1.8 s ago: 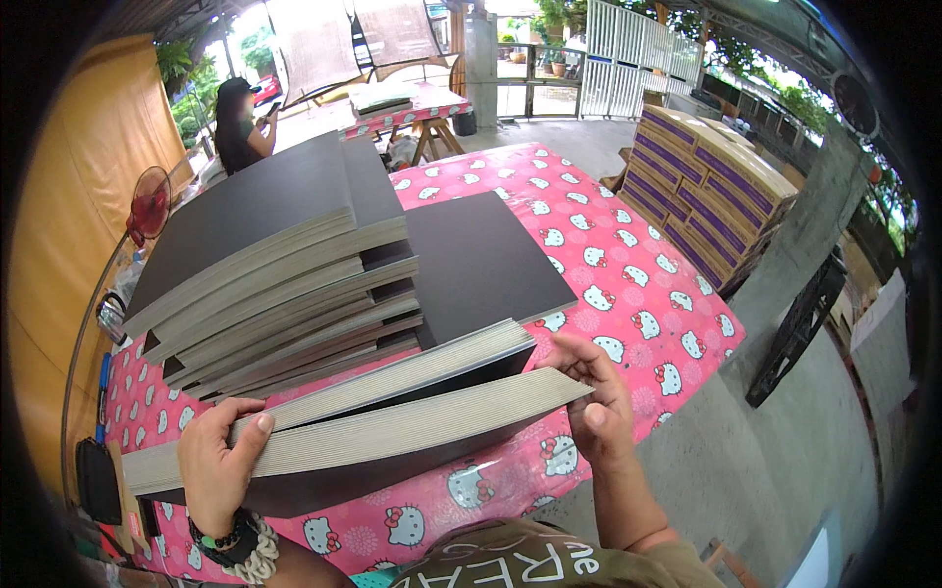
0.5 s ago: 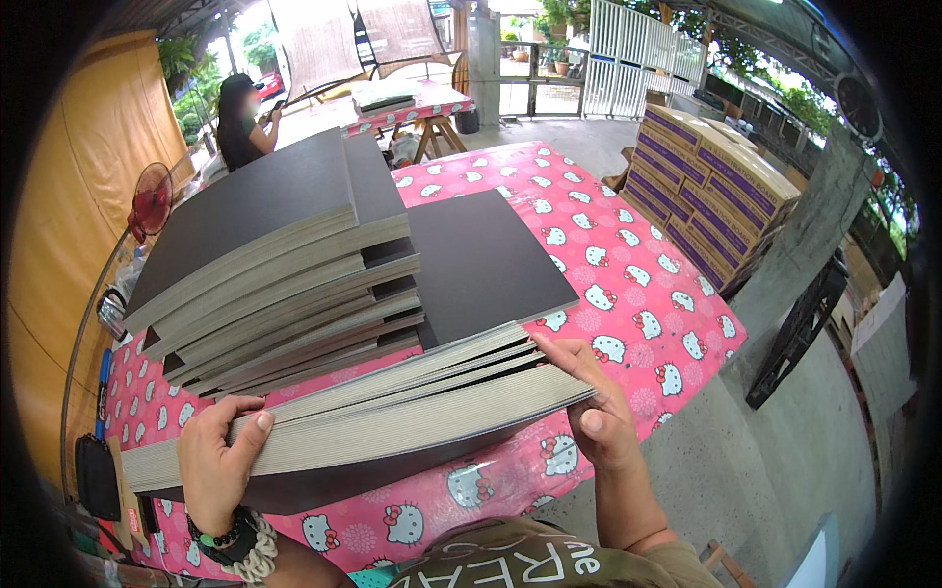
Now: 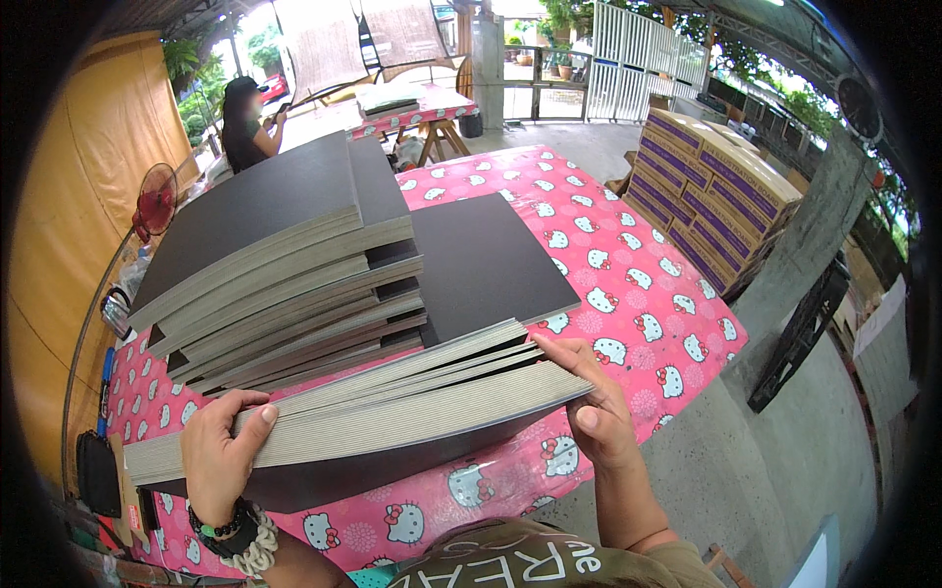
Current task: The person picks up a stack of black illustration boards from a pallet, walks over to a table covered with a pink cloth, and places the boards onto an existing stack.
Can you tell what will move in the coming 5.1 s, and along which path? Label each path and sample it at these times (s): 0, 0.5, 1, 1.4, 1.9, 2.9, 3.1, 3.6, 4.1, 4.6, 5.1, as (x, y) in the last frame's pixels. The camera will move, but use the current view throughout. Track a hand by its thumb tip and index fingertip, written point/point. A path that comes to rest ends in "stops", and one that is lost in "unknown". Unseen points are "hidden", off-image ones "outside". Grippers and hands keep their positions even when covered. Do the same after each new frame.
thick stack of black illustration boards: (375, 423) (370, 422) (365, 423) (368, 423) (371, 422) (367, 424) (350, 432) (361, 453) (361, 438) (315, 446) (330, 433)
thin batch of black illustration boards: hidden hidden hidden hidden hidden (412, 361) (402, 355) (565, 278) (612, 359) (631, 361) (631, 361)
left hand: (269, 412)/(257, 408) (268, 402)/(257, 404) (265, 406)/(259, 405) (257, 404)/(259, 410) (257, 402)/(258, 407) (270, 414)/(260, 405) (313, 489)/(264, 394) (318, 502)/(269, 442) (308, 489)/(262, 424) (204, 496)/(177, 476) (227, 494)/(204, 469)
right hand: (584, 418)/(537, 337) (572, 407)/(533, 328) (554, 405)/(541, 348) (576, 401)/(533, 325) (568, 411)/(534, 329) (561, 328)/(522, 317) (498, 323)/(496, 320) (748, 262)/(748, 251) (691, 369)/(725, 364) (511, 390)/(507, 336) (548, 368)/(548, 355)

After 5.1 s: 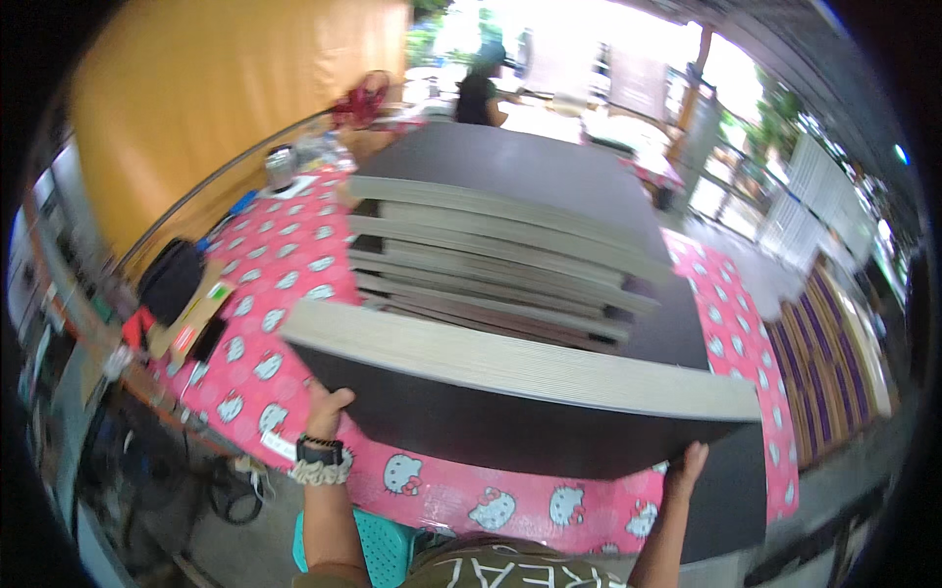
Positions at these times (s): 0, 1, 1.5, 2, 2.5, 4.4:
thick stack of black illustration boards: (508, 400) (538, 419) (590, 405) (655, 411) stops
left hand: (348, 391)/(332, 354) (311, 392)/(294, 369) (595, 339)/(571, 289) (586, 391)/(538, 354) (587, 387)/(535, 354) (584, 384)/(538, 353)
right hand: (689, 442)/(691, 433) (677, 455)/(675, 436) (689, 445)/(690, 415) (728, 481)/(747, 423) (720, 488)/(752, 425) (750, 483)/(753, 426)

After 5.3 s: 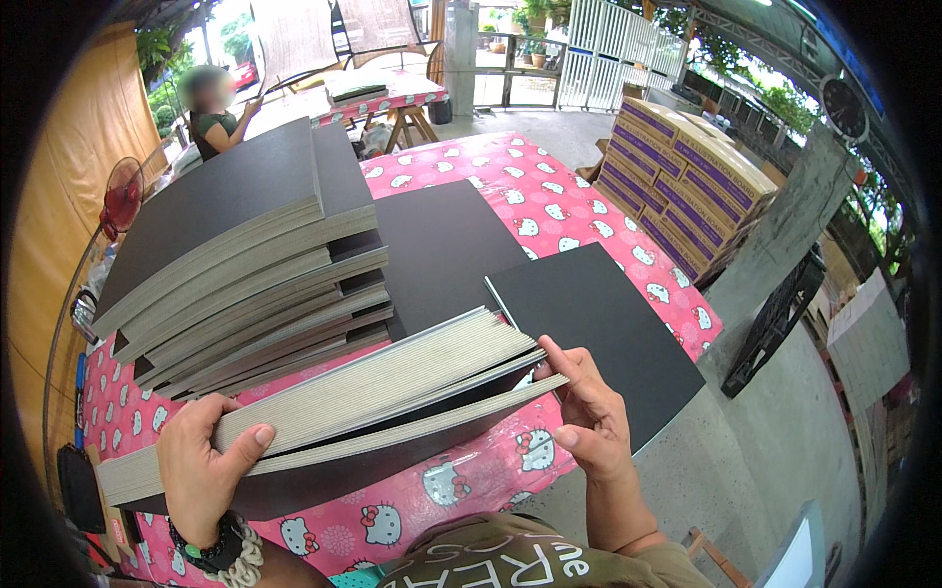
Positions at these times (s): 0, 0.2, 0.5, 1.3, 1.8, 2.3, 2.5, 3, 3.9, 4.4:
left hand: (268, 435)/(227, 421) (267, 433)/(228, 420) (269, 433)/(227, 419) (268, 433)/(228, 422) (265, 435)/(225, 421) (262, 431)/(227, 420) (257, 426)/(230, 420) (255, 424)/(231, 420) stops
right hand: (554, 442)/(544, 340) (553, 442)/(544, 341) (560, 435)/(542, 342) (555, 435)/(538, 336) (558, 441)/(539, 344) (574, 438)/(551, 352) (574, 423)/(542, 333) (558, 426)/(538, 341) (552, 437)/(534, 351) (561, 427)/(526, 334)

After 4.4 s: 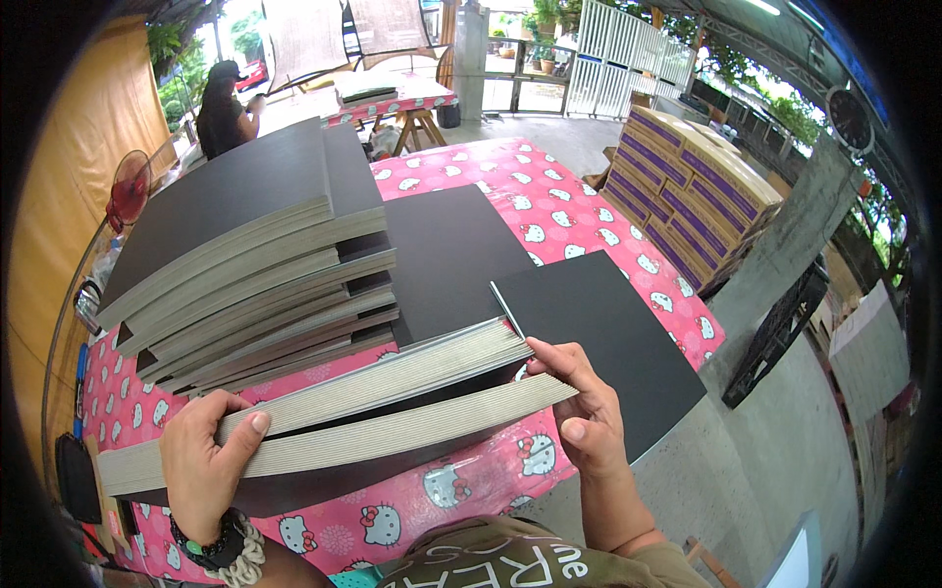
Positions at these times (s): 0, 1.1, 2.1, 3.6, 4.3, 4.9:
right hand: (563, 430)/(531, 339) (557, 436)/(526, 342) (548, 439)/(526, 343) (541, 436)/(519, 337) (555, 428)/(516, 334) (573, 399)/(516, 347)

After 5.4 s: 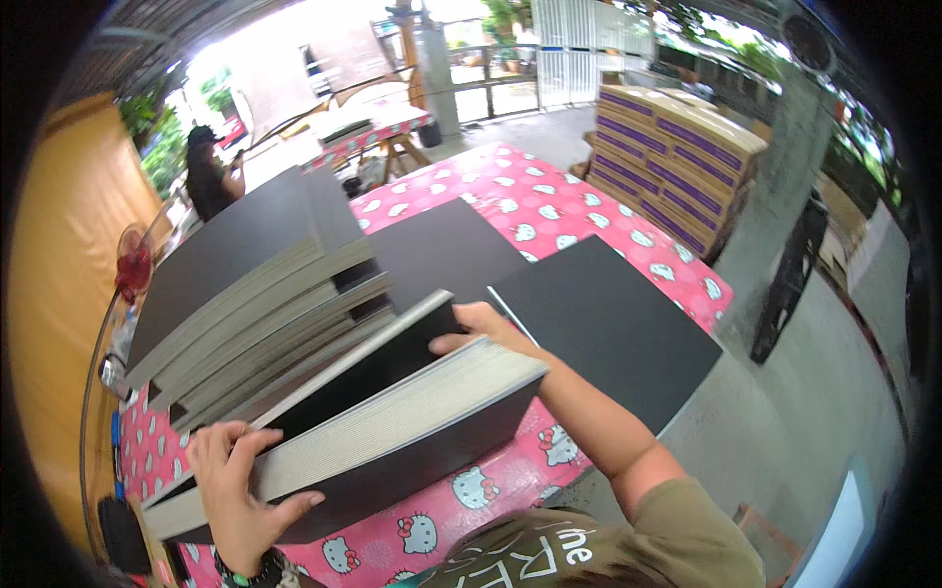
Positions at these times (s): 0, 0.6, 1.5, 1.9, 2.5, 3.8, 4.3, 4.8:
thick stack of black illustration boards: (375, 444) (377, 451) (328, 454) (321, 471) (353, 468) (204, 262) (219, 255) (217, 264)
thin batch of black illustration boards: (353, 375) (640, 298) (332, 489) stops
left hand: (315, 506)/(262, 446) (316, 502)/(263, 460) (221, 531)/(172, 513) (255, 514)/(222, 490) (281, 524)/(263, 508) (102, 348)/(112, 339) (111, 343)/(128, 347) (130, 342)/(123, 342)
right hand: (432, 354)/(419, 327) (782, 315)/(770, 314) (515, 403)/(500, 352) (521, 416)/(516, 366) (541, 436)/(542, 400) (400, 134)/(389, 139) (425, 159)/(434, 150) (445, 206)/(449, 178)

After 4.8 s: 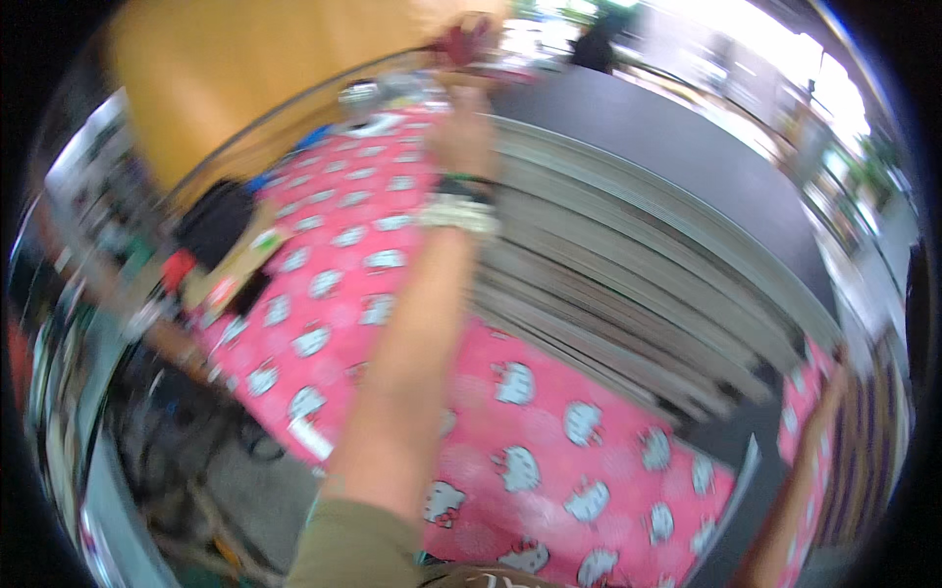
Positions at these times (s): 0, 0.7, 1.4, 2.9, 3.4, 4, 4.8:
thin batch of black illustration boards: hidden hidden hidden (846, 490) (786, 443) (764, 402) (782, 409)
thin batch of black illustration boards: hidden hidden hidden (846, 491) (787, 443) (765, 400) (784, 408)
left hand: (482, 101)/(468, 91) (644, 549)/(656, 530) (725, 527)/(716, 523) (794, 487)/(790, 456) (742, 413)/(746, 387) (671, 443)/(662, 408) (660, 431)/(659, 423)
right hand: (817, 370)/(835, 353) outside outside (817, 524)/(828, 512) (774, 448)/(785, 449) (775, 403)/(787, 398) (753, 479)/(767, 465)

